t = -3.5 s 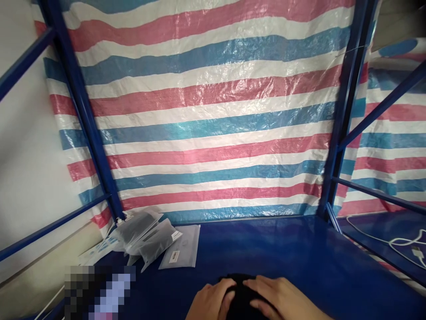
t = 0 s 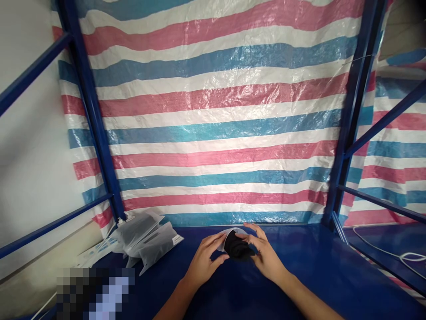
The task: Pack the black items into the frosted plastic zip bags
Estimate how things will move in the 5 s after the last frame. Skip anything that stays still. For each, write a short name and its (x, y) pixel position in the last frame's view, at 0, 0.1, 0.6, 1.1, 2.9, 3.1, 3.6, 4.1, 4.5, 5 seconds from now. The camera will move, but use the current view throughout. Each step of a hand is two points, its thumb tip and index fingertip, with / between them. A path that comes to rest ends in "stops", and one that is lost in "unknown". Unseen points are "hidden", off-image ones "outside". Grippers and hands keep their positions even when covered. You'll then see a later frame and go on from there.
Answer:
black fabric balaclava with orange logo: (238, 246) (237, 247) (232, 241) (236, 248) hidden (236, 243) (230, 239) (221, 241) (220, 241) hidden
frosted ROCKBROS zip bag: (228, 240) (231, 246) (212, 239) (222, 245) (229, 243) (233, 243) (229, 239) (224, 242) (223, 243) (228, 243)
left hand: (227, 256)/(227, 235) (230, 262)/(228, 232) (214, 251)/(222, 232) (224, 256)/(234, 249) (264, 294)/(262, 262) (232, 257)/(236, 239) (213, 243)/(223, 232) (240, 264)/(243, 245) (237, 252)/(237, 246) (233, 249)/(237, 247)
right hand: (248, 249)/(240, 245) (244, 249)/(242, 249) (245, 253)/(241, 226) (244, 249)/(234, 244) unknown

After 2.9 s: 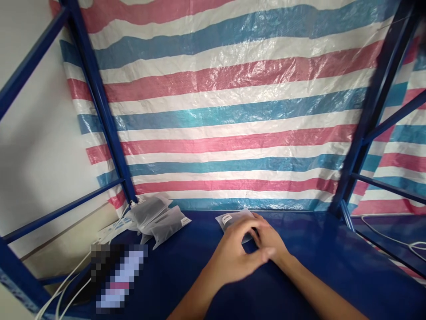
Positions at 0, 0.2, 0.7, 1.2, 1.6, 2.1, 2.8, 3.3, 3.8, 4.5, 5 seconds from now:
black fabric balaclava with orange logo: hidden (240, 225) (234, 221) (226, 223) (225, 223) hidden hidden hidden hidden hidden hidden
frosted ROCKBROS zip bag: (234, 223) (237, 225) (233, 221) (228, 223) (227, 224) (232, 224) (225, 230) (179, 230) stops
frosted ROCKBROS zip bag: (148, 211) (148, 211) (148, 211) (148, 211) (148, 211) (148, 211) (148, 211) (148, 211) (154, 204) (250, 218) (240, 221)
left hand: (267, 268)/(266, 241) (236, 237)/(240, 221) (218, 224)/(227, 215) (243, 243)/(246, 227) (241, 233)/(241, 227) (237, 230)/(241, 228) (203, 219)/(205, 218) (154, 221)/(154, 222) (158, 214)/(159, 211) (240, 220)/(243, 221) (234, 226)/(238, 228)

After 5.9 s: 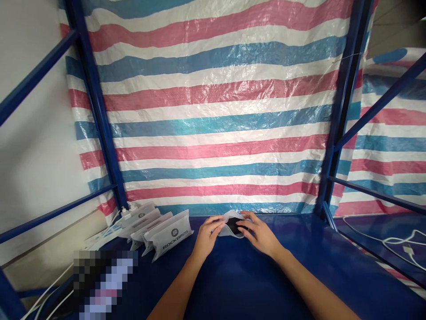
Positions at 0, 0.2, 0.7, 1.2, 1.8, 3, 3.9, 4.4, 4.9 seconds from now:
frosted ROCKBROS zip bag: (230, 225) (232, 226) (234, 227) (228, 230) (230, 239) (212, 243) stops
black fabric balaclava with orange logo: (234, 226) (240, 225) (233, 223) (251, 218) (253, 224) (245, 237) (240, 237) (236, 245) (243, 241)
left hand: (222, 224)/(228, 221) (228, 230)/(234, 226) (222, 221)/(227, 225) (217, 223)/(219, 232) (239, 242)/(237, 230) (230, 245)/(228, 231) (244, 251)/(239, 220) (232, 229)/(226, 220) (236, 234)/(240, 221)
right hand: (243, 229)/(237, 222) (240, 232)/(236, 216) (241, 226)/(236, 224) (252, 212)/(248, 213) (252, 214)/(250, 218) (251, 223)/(252, 220) (245, 226)/(241, 221) (242, 241)/(237, 241) (240, 227)/(237, 231)

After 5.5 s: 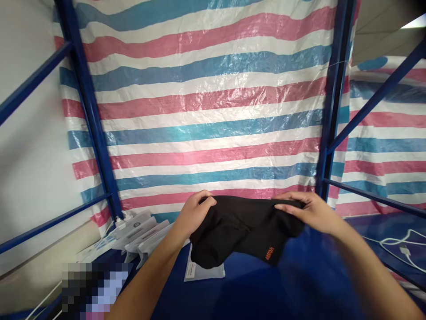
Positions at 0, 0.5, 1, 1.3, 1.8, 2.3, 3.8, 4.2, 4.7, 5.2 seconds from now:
black fabric balaclava with orange logo: hidden hidden hidden hidden hidden hidden hidden hidden (218, 228) (222, 218)
frosted ROCKBROS zip bag: (157, 244) (157, 244) (157, 244) (157, 244) (166, 240) (200, 228) (224, 229) (217, 228) (215, 230) (218, 216)
frosted ROCKBROS zip bag: (203, 265) (203, 265) (203, 265) (200, 260) (195, 281) (189, 276) (182, 280) stops
black fabric balaclava with orange logo: (243, 228) (275, 260) (265, 268) stops
left hand: (215, 199)/(212, 206) (242, 249)/(245, 237) (254, 287)/(253, 259) (222, 269)/(219, 251) (183, 237)/(183, 225) (206, 220)/(209, 221) (216, 240)/(216, 233) (206, 231)/(208, 227) (204, 231)/(210, 227) (204, 227)/(201, 213)
right hand: (277, 207)/(273, 202) (268, 224)/(265, 218) (246, 252)/(240, 235) (247, 257)/(240, 236) (245, 245)/(240, 236) (207, 269)/(199, 268) (220, 240)/(218, 241) (230, 229)/(227, 233) (232, 231)/(228, 229) (228, 225)/(230, 215)

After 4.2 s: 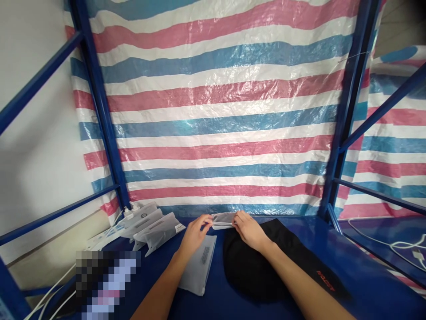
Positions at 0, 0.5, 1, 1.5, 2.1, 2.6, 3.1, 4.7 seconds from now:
black fabric balaclava with orange logo: hidden (223, 222) (227, 212) (237, 216) (232, 224) (229, 235) (225, 240) (249, 249)
frosted ROCKBROS zip bag: (224, 220) (222, 223) (225, 210) (221, 217) (213, 210) (206, 232) (202, 235) (193, 261)
left hand: (211, 224)/(213, 220) (209, 224)/(215, 220) (210, 220)/(206, 206) (208, 217)/(212, 224) (204, 214)/(206, 213) (203, 214)/(205, 215) (195, 211)/(196, 215) (218, 242)/(212, 225)
right hand: (234, 223)/(232, 227) (237, 225)/(232, 223) (234, 219)/(235, 209) (235, 219)/(234, 219) (238, 217)/(233, 219) (232, 229)/(231, 228) (228, 238)/(225, 236) (279, 235)/(275, 222)

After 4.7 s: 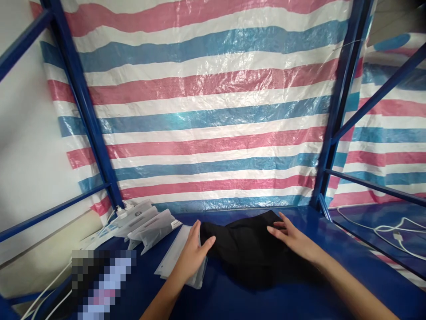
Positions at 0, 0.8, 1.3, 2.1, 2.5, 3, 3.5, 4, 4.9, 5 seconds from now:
black fabric balaclava with orange logo: (245, 242) (249, 229) (285, 224) (272, 252) stops
frosted zip bag with black contents: (157, 228) (157, 228) (157, 228) (157, 228) (157, 228) (160, 231) (187, 212) (205, 217) (214, 220) (215, 220)
left hand: (214, 237)/(208, 221) (220, 206)/(219, 205) (234, 183)/(232, 184) (215, 238)/(217, 227) (197, 221)/(202, 216) (169, 223)/(165, 223) (188, 211)/(195, 210) (200, 226)/(206, 209) (207, 227)/(210, 225) (206, 227)/(209, 226)
right hand: (274, 227)/(270, 214) (282, 202)/(279, 198) (325, 169)/(316, 164) (232, 219)/(228, 216) (231, 221)/(225, 223) (232, 218)/(225, 217) (232, 219)/(225, 220) (228, 220)/(224, 218) (229, 221)/(225, 223) (230, 220)/(226, 222)

